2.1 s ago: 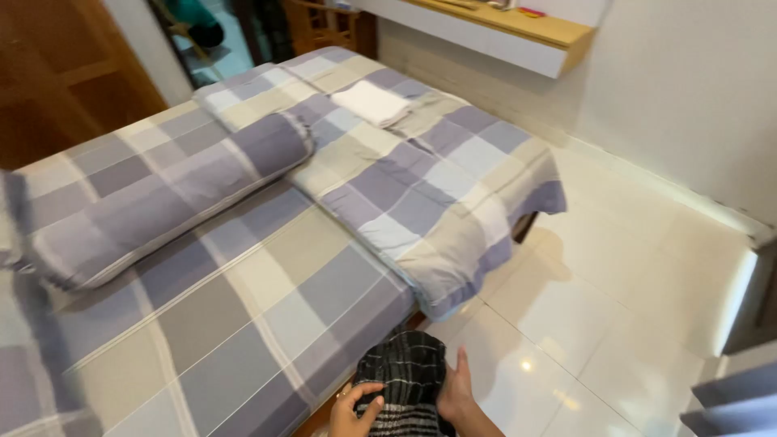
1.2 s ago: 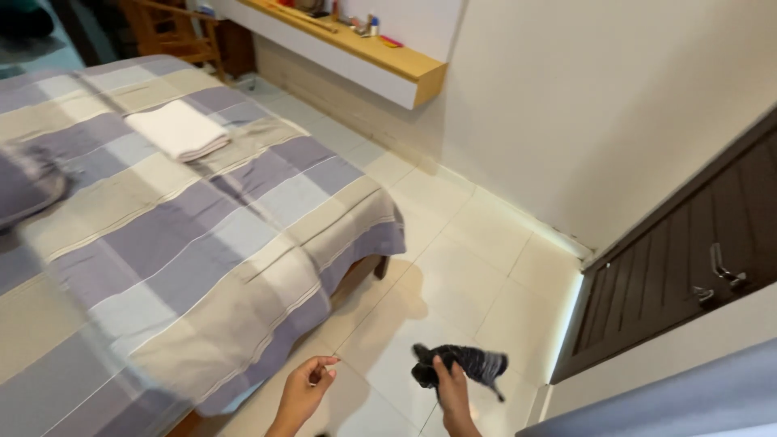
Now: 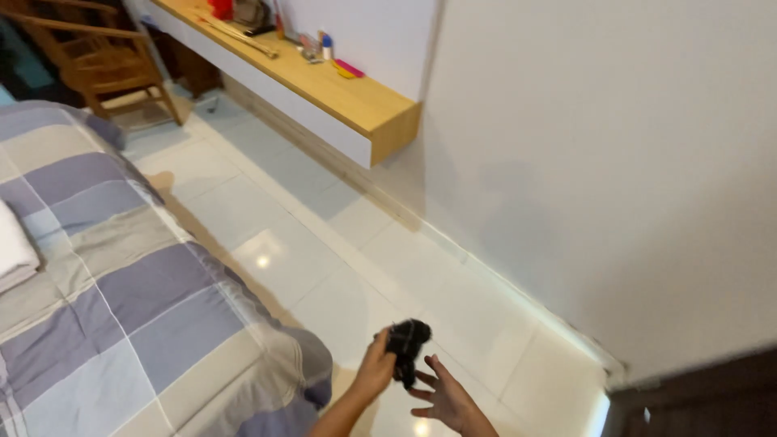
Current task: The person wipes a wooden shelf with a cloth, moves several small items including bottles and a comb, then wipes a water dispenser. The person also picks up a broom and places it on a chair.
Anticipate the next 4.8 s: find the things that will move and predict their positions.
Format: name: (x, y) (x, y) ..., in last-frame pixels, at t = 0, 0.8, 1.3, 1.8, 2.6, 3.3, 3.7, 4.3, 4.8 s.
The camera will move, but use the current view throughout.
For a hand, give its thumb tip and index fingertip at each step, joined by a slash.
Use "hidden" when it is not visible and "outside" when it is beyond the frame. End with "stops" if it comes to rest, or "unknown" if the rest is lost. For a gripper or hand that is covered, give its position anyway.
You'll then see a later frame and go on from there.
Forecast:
black checked cloth: (407, 346) (392, 203) (379, 110) (365, 89) (320, 75) (365, 87) (341, 88) (367, 89) (370, 93)
pink comb: (350, 68) (350, 68) (350, 68) (350, 68) (350, 68) (350, 68) (346, 63) (327, 69) (317, 62)
left hand: (389, 359)/(401, 332) (348, 170)/(350, 170) (299, 138)/(302, 139) (302, 107)/(305, 109) (280, 92)/(283, 93) (311, 73)/(312, 72) (350, 70)/(353, 57) (328, 79)/(330, 69) (346, 79)/(350, 59)
right hand: (432, 355)/(426, 358) (411, 180)/(402, 187) (388, 87)/(389, 95) (351, 87)/(363, 80) (310, 81)/(313, 67) (362, 86)/(372, 78) (335, 90)/(344, 80) (362, 84)/(375, 78) (365, 92)/(378, 85)

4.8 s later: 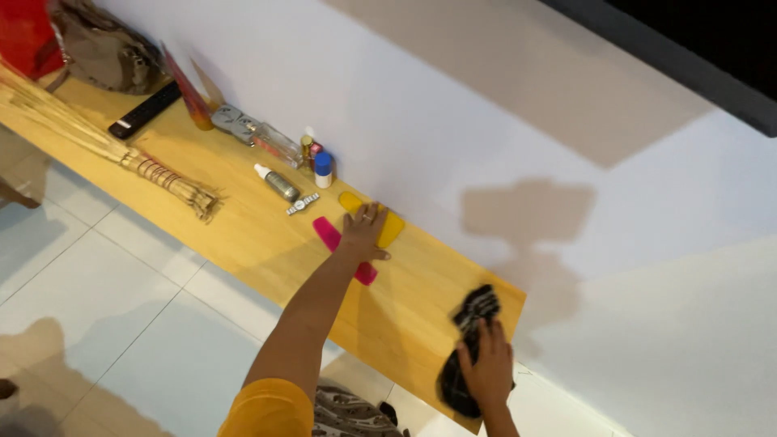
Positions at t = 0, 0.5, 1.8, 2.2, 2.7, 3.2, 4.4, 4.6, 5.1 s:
black checked cloth: (471, 352) (440, 332) (404, 323) (496, 332) (487, 324) (439, 380) (472, 310) (490, 363) (444, 385)
yellow hand mirror: (379, 221) (371, 227) (340, 264) stops
left hand: (387, 256)/(385, 206) (372, 256)/(376, 223) (335, 296)/(316, 269) (330, 325)/(311, 304) (356, 359)/(339, 338) (383, 431)/(363, 415) (440, 395)/(411, 397) (439, 395)/(410, 392) (419, 399)/(415, 390)
right hand: (457, 343)/(479, 317) (427, 327)/(443, 300) (392, 320)/(399, 292) (488, 321)/(504, 302) (474, 322)/(481, 294) (424, 387)/(426, 351) (459, 317)/(453, 286) (483, 374)/(462, 347) (441, 401)/(418, 378)

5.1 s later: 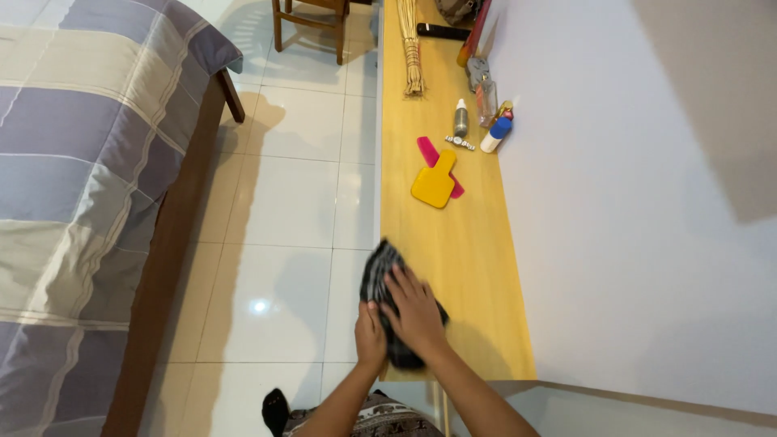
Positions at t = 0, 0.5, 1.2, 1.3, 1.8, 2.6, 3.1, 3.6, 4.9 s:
black checked cloth: (398, 303) (397, 285) (421, 331) (474, 323) (412, 301) (464, 219) (466, 163) (440, 133) (449, 174)
pink comb: (439, 168) (439, 168) (439, 168) (439, 168) (439, 168) (439, 166) (426, 145) (412, 123) (435, 167)
yellow hand mirror: (435, 181) (435, 181) (435, 181) (435, 181) (435, 181) (443, 194) (446, 162) (460, 117) (483, 173)
left hand: (373, 304)/(376, 307) (371, 304)/(365, 290) (358, 311)/(354, 301) (332, 310)/(328, 299) (346, 227)/(353, 207) (430, 177)/(455, 167) (418, 152)/(436, 140) (432, 123)/(438, 119) (426, 148)/(449, 129)
right hand: (384, 308)/(391, 277) (388, 291)/(396, 263) (423, 332)/(422, 311) (472, 318)/(493, 300) (445, 312)/(464, 303) (471, 248)/(504, 248) (473, 195)/(503, 199) (438, 170)/(462, 167) (471, 154)/(464, 156)

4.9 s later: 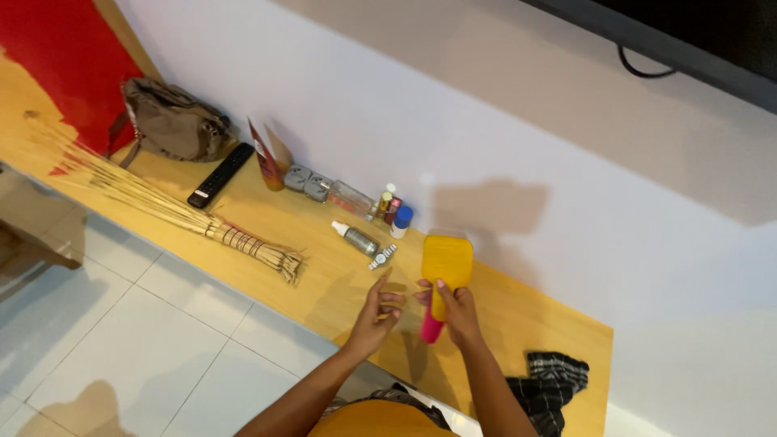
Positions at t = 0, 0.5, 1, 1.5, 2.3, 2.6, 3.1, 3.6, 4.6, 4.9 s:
pink comb: (432, 323) (455, 276) (447, 276) (441, 273) (463, 274) (463, 276) (434, 259) stops
yellow hand mirror: (446, 269) (428, 258) (421, 260) (422, 259) (422, 259) (422, 259) (433, 261) (427, 255) (422, 262) (422, 262)
clear glass perfume bottle: (352, 200) (352, 200) (346, 199) (350, 199) (466, 283) (525, 299) (517, 282) (504, 271) stops
left hand: (398, 315)/(387, 276) (360, 297)/(359, 277) (341, 203)/(330, 201) (349, 189)/(335, 190) (463, 297)/(468, 263) (482, 306)/(491, 270) (440, 290)/(445, 259) (429, 286)/(428, 259) (336, 240)/(339, 212) (347, 249)/(351, 228)
right hand: (439, 280)/(426, 280) (433, 282)/(442, 247) (415, 282)/(439, 247) (436, 290)/(465, 258) (455, 295)/(469, 272) (509, 301)/(527, 293) (506, 286)/(522, 279) (492, 277)/(512, 269) (484, 309)/(507, 306) (465, 324)/(487, 317)

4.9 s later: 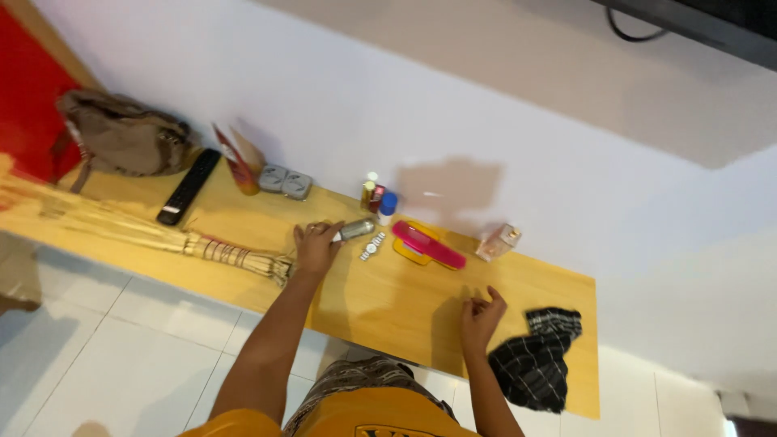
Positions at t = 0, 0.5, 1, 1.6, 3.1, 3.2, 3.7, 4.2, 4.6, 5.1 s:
small silver bottle with white cap: (352, 231) (429, 297) (541, 279) (533, 249) stops
red cosmetic tube: (237, 161) (237, 161) (237, 161) (237, 161) (232, 153) (216, 166) (338, 218) (495, 282) (493, 257) (495, 239)
left hand: (342, 245)/(343, 223) (421, 303)/(434, 286) (488, 267)/(487, 242) (498, 252)/(495, 245) (274, 174)/(238, 146) (247, 172)/(204, 147) (331, 218)/(340, 211) (476, 251)/(483, 247) (450, 262)/(455, 258) (418, 262)/(423, 260)
right hand: (469, 299)/(490, 289) (426, 313)/(437, 282) (528, 283)/(540, 273) (521, 258)/(534, 247) (369, 266)/(371, 255) (371, 266)/(373, 256) (357, 273)/(370, 242) (458, 294)/(467, 285) (475, 264)/(494, 262) (475, 255)/(493, 258)

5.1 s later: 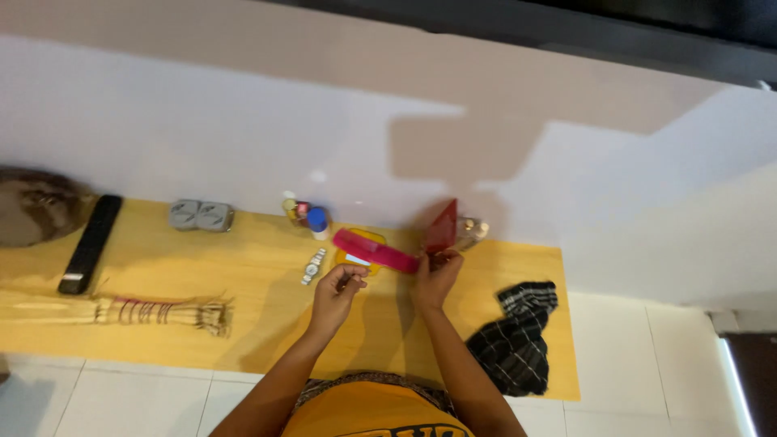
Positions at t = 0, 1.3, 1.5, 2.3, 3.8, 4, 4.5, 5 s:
small grey square container: (215, 216) (223, 230) (252, 260) (403, 305) (513, 256) stops
small grey square container: (185, 214) (193, 225) (222, 251) (366, 283) (469, 296) (493, 305) (518, 252) (513, 248)
left hand: (358, 277)/(363, 272) (241, 240)/(179, 212) (269, 269)/(210, 233) (364, 288)/(371, 258) (475, 315)/(457, 258) (488, 322)/(480, 254) (471, 330)/(470, 274) (465, 332)/(474, 288)
right hand: (422, 253)/(442, 252) (357, 289)/(364, 278) (337, 291)/(342, 279) (399, 312)/(403, 277) (496, 285)/(505, 262) (493, 328)/(488, 286) (508, 269)/(524, 238) (507, 265)/(520, 237)

